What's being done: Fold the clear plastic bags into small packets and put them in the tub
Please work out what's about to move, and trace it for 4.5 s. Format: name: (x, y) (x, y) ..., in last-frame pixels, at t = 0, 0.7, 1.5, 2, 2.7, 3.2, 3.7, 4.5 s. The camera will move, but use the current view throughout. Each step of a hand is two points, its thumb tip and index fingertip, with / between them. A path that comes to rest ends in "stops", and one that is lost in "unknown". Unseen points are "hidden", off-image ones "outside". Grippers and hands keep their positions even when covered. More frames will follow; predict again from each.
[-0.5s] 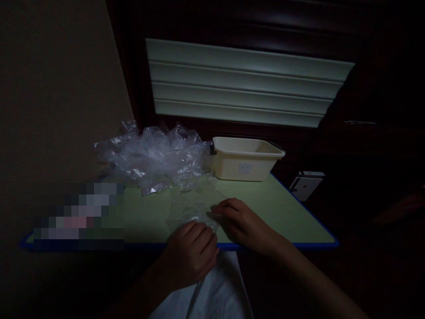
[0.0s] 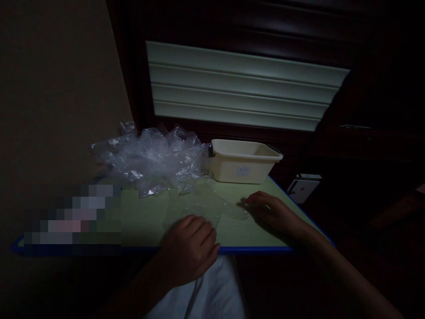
clear plastic bag: (203, 211) (210, 209) (213, 202) (209, 202) stops
left hand: (218, 241)/(216, 237) (220, 238)/(220, 226) unknown
right hand: (251, 207)/(242, 205) (234, 203)/(232, 205) (233, 204)/(227, 201) (229, 208)/(226, 210) (222, 200)/(223, 205) (220, 200)/(218, 204) (220, 202)/(218, 206) (230, 210)/(219, 215)

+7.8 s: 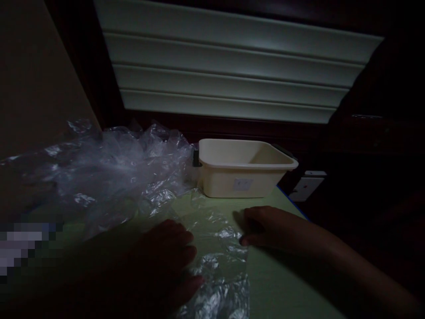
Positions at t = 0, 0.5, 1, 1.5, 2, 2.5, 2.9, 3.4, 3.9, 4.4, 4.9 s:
clear plastic bag: (216, 257) (217, 255) (225, 257) (221, 265) (222, 268) (221, 270) (224, 270) (221, 274) stops
left hand: (205, 280)/(191, 274) (184, 242)/(192, 237) (195, 273)/(183, 273) (187, 221)/(195, 222) (190, 221)/(199, 218) (190, 224)/(198, 218) (191, 225)/(198, 216) (187, 221)/(189, 225) (188, 224)/(189, 227) (183, 219)/(190, 225) (184, 225)/(188, 236)
right hand: (243, 242)/(251, 235) (246, 241)/(250, 239) (236, 220)/(235, 225) (230, 225)/(233, 225) (233, 229)/(234, 231) (230, 234)/(233, 228) (231, 228)/(234, 230) (230, 227)/(232, 228) (233, 225)/(232, 230) (233, 225)/(233, 233) (230, 229)/(229, 234)

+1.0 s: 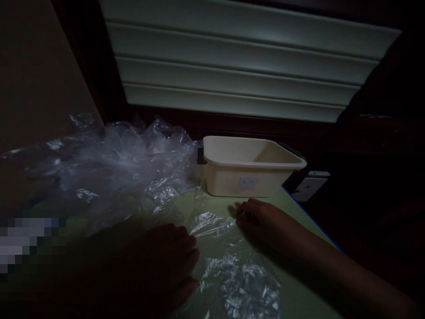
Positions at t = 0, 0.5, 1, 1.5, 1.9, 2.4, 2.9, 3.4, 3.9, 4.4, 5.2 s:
clear plastic bag: (230, 257) (225, 265) (226, 267) (225, 269) (228, 269) (225, 274) stops
left hand: (202, 275)/(187, 273) (191, 219)/(199, 220) (193, 219)/(202, 216) (193, 223)/(201, 217) (194, 224)/(201, 214) (190, 219)/(192, 224) (192, 222)/(192, 226) (186, 217)/(193, 224) (188, 223)/(191, 235) (188, 223)/(191, 235) (186, 220)/(194, 228)
right hand: (239, 219)/(239, 224) (233, 224)/(236, 224) (237, 228)/(238, 231) (234, 233)/(237, 227) (235, 227)/(238, 230) (235, 226)/(236, 227) (236, 224)/(236, 230) (237, 224)/(236, 232) (234, 228)/(233, 233) (230, 227)/(227, 228) (231, 224)/(229, 230)

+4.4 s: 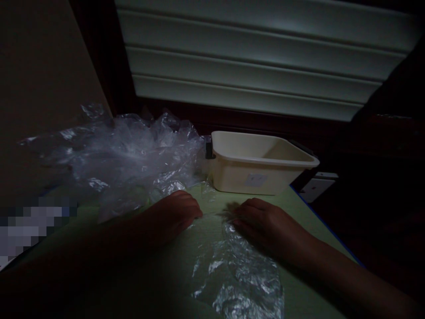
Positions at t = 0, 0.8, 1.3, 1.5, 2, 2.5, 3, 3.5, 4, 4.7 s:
clear plastic bag: (231, 266) (232, 266) (233, 267) (233, 267) (234, 268) (232, 268) (229, 266) (228, 265) (229, 264) (221, 264)
left hand: (196, 216)/(197, 228) (193, 213)/(201, 221) (193, 215)/(198, 225) (191, 218)/(196, 230) (186, 228)/(197, 234) (182, 221)/(193, 229) (187, 226)/(198, 235) (187, 225)/(206, 224) (216, 258)/(221, 245) (224, 271)/(221, 252)
right hand: (236, 222)/(233, 223) (238, 219)/(235, 225) (240, 220)/(238, 228) (241, 223)/(241, 233) (248, 230)/(237, 238) (252, 239)/(225, 236) (247, 232)/(226, 229) (236, 231)/(228, 232) (239, 232)/(229, 235) (236, 242)/(223, 236)

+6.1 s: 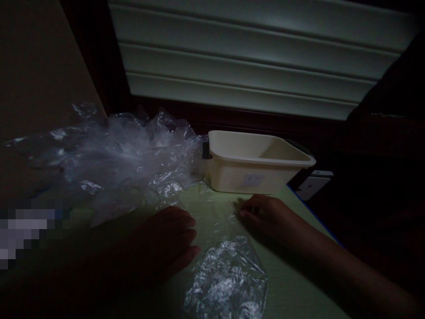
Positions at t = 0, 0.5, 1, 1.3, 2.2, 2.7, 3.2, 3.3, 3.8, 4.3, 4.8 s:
clear plastic bag: (223, 261) (224, 262) (225, 261) (227, 261) (226, 266) (224, 267) (224, 269) (224, 269) (224, 269) (222, 271) (223, 272)
left hand: (198, 240)/(191, 251) (190, 231)/(197, 236) (189, 210)/(191, 204) (188, 208)/(186, 195) (188, 220)/(189, 220) (187, 218)/(189, 219) (185, 218)/(189, 219) (185, 218)/(189, 220) (185, 218)/(188, 222) (183, 220)/(190, 222) (185, 221)/(188, 231)
right hand: (241, 213)/(240, 218) (237, 212)/(237, 215) (237, 209)/(242, 213) (241, 207)/(246, 210) (237, 210)/(242, 211) (236, 216)/(242, 216) (237, 217)/(242, 216) (237, 217)/(242, 216) (235, 217)/(239, 214) (238, 215)/(240, 219) (243, 218)/(236, 224)

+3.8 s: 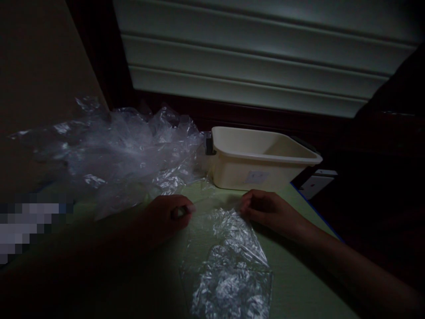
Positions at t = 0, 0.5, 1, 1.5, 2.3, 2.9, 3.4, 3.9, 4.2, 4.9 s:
clear plastic bag: (226, 264) (224, 266) (225, 267) (225, 268) (223, 266) (225, 265) (224, 262) (220, 257) stops
left hand: (187, 213)/(191, 218) (185, 215)/(192, 218) (188, 216)/(190, 227) (169, 228)/(195, 223) (173, 223)/(192, 224) (177, 224)/(191, 229) (190, 225)/(195, 209) (191, 222)/(192, 226) (191, 223)/(193, 224) (189, 223)/(192, 230)
right hand: (238, 213)/(242, 210) (240, 212)/(243, 215) (245, 215)/(239, 220) (249, 220)/(232, 223) (219, 230)/(210, 239) (238, 216)/(236, 216) (239, 211)/(243, 216) (238, 218)/(237, 206) (240, 228)/(242, 220) (241, 226)/(245, 225)

